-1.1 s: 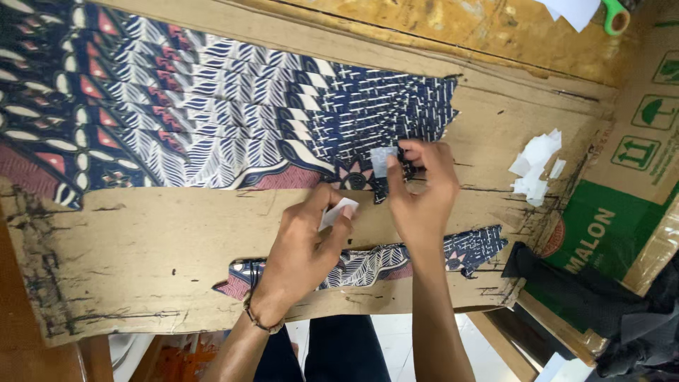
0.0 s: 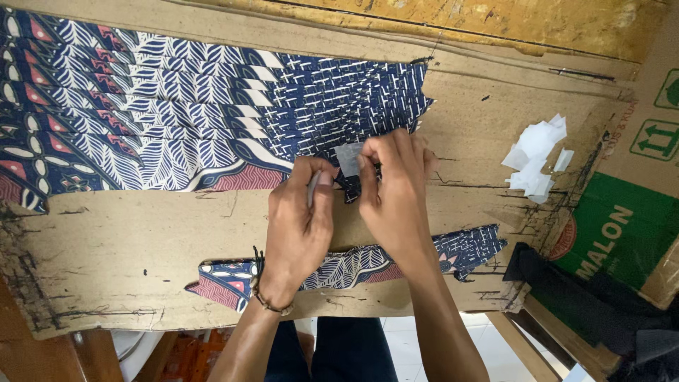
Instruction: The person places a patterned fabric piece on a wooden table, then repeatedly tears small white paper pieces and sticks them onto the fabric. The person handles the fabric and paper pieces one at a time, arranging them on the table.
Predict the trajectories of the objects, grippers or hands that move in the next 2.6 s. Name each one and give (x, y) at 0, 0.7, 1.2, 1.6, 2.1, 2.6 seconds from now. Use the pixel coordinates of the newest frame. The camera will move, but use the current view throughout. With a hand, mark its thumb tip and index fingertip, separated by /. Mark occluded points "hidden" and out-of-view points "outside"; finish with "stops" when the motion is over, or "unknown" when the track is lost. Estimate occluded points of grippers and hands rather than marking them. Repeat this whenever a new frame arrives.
small translucent white paper square: (349, 159) (350, 166) (307, 254) (323, 223) (346, 178) (313, 165)
white paper pieces: (313, 188) (328, 185) hidden hidden hidden (284, 181)
left hand: (325, 175)/(332, 175) (344, 169)/(335, 155) (352, 224)/(351, 207) (310, 244)/(300, 237) (323, 182)/(313, 180) (300, 170)/(296, 173)
right hand: (363, 162)/(365, 158) (362, 171)/(359, 156) (307, 273)/(320, 244) (272, 269)/(267, 249) (362, 191)/(359, 185) (326, 165)/(332, 168)

